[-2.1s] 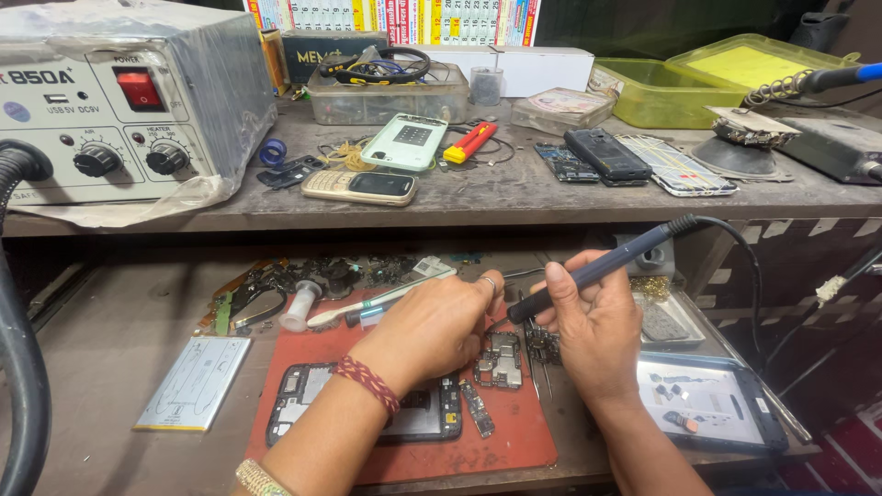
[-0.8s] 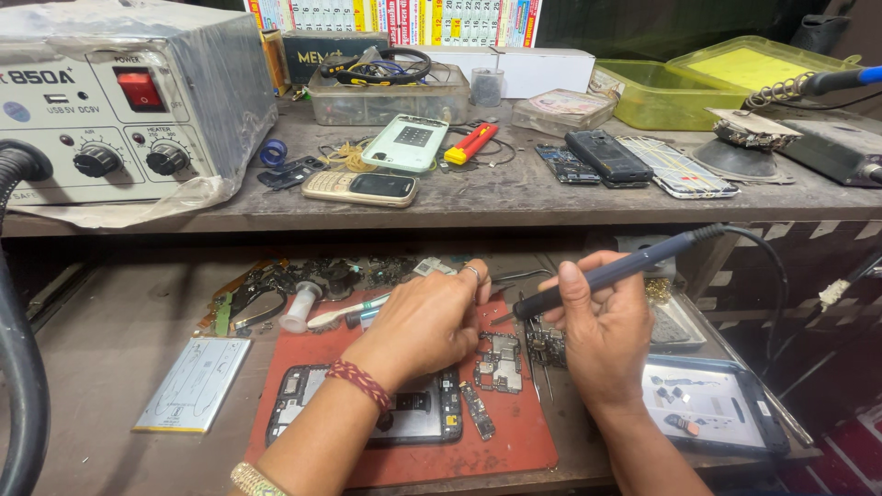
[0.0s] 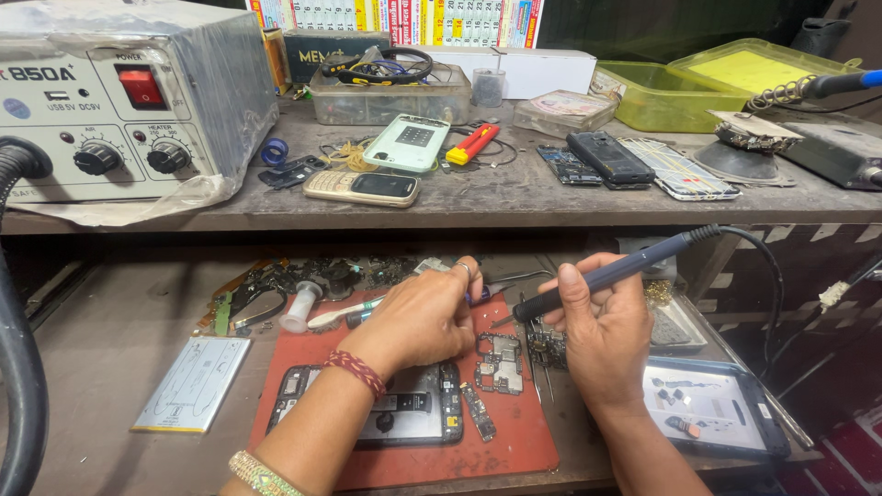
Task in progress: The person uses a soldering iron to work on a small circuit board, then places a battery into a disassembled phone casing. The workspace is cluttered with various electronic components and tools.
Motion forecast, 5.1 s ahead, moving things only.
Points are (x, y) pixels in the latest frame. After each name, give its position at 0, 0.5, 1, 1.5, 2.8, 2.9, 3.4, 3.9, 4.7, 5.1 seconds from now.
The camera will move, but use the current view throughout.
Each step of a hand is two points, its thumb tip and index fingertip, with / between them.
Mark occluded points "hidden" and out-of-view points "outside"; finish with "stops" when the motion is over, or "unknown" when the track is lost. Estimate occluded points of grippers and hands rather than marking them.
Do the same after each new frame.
left hand: (464, 334)/(469, 296) (463, 328)/(471, 292) (458, 328)/(470, 296) (466, 338)/(479, 299) (464, 338)/(480, 304) (464, 338)/(481, 304) (464, 332)/(483, 302) (460, 327)/(480, 303) (430, 321)/(446, 284) (432, 299)/(437, 263)

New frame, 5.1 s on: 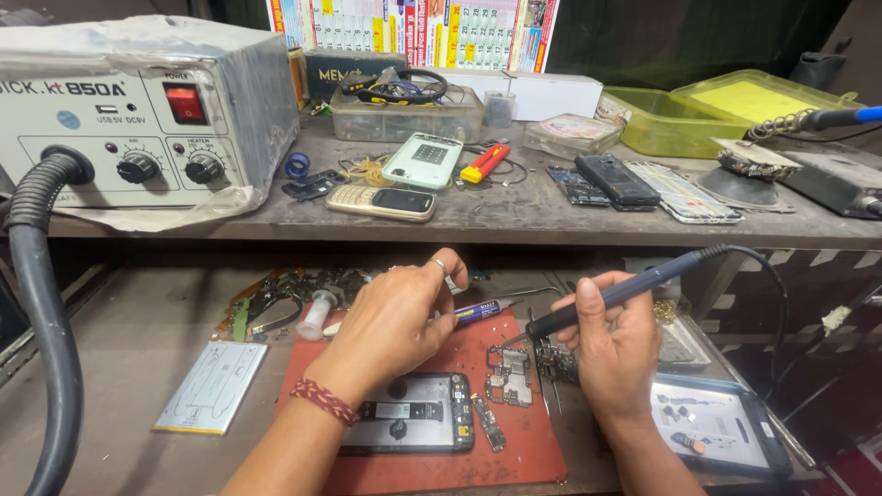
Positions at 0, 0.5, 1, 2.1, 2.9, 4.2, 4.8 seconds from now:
dark blue-grey soldering iron: (613, 293) (694, 279) (841, 238) (730, 286) (737, 286) (784, 269) (712, 254)
left hand: (447, 312)/(454, 278) (482, 315)/(469, 296) (573, 315)/(561, 283) (530, 336)/(520, 301) (465, 357)/(457, 328) (487, 319)/(491, 303) (479, 326)/(473, 316)
right hand: (585, 281)/(588, 285) (683, 269)/(655, 272) (771, 228)/(766, 240) (682, 279)/(698, 273) (600, 317)/(597, 311) (721, 261)/(721, 258) (675, 258)/(660, 263)

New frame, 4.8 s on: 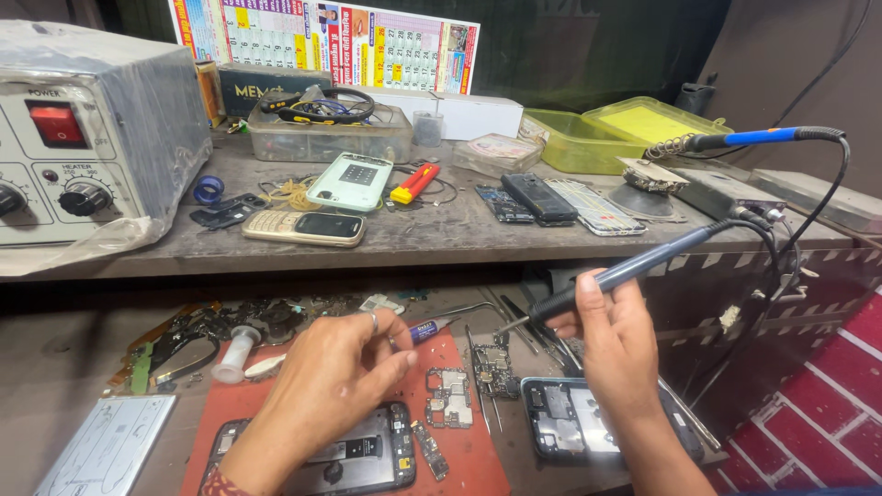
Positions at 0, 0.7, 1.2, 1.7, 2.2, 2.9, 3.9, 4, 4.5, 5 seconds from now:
dark blue-grey soldering iron: (617, 274) (669, 288) (651, 302) (654, 301) (657, 307) (708, 279) (571, 307) (567, 308) (541, 313) (537, 318)
left hand: (407, 357)/(402, 347) (449, 364)/(443, 351) (463, 368)/(455, 350) (453, 373)/(462, 358) (462, 378)/(459, 359) (423, 378)/(423, 365) (433, 435)/(442, 368) (435, 433)/(444, 366) (442, 432)/(446, 359) (434, 433)/(438, 365)
right hand: (588, 278)/(576, 282) (626, 294)/(641, 295) (610, 301)/(624, 300) (610, 301)/(623, 301) (619, 314)/(631, 311) (652, 272)/(682, 258) (538, 310)/(534, 302) (537, 310)/(533, 304) (513, 316)/(512, 310) (512, 320)/(508, 319)

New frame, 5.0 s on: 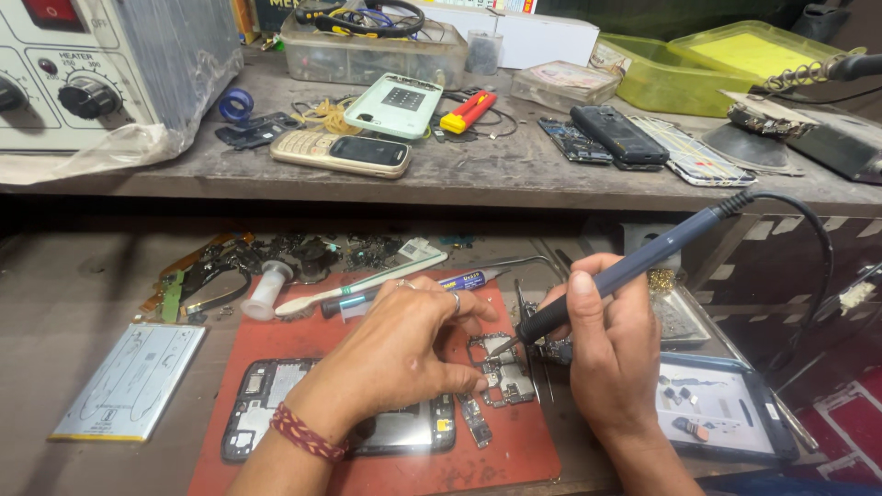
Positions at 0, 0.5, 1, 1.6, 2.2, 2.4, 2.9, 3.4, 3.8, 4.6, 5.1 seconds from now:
left hand: (478, 394)/(486, 319) (476, 396)/(482, 327) (478, 397)/(483, 333) (478, 399)/(482, 339) stops

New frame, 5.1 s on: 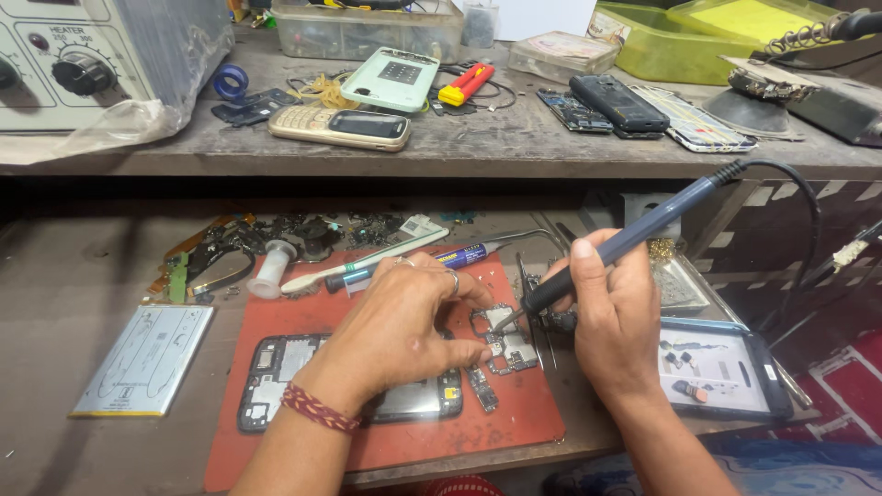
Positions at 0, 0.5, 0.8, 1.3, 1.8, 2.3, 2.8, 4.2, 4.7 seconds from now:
left hand: (481, 364)/(481, 309) (481, 363)/(482, 310) (480, 363)/(480, 309) (481, 363)/(481, 310) (479, 361)/(480, 306) (479, 348)/(480, 306) (473, 346)/(480, 309) stops

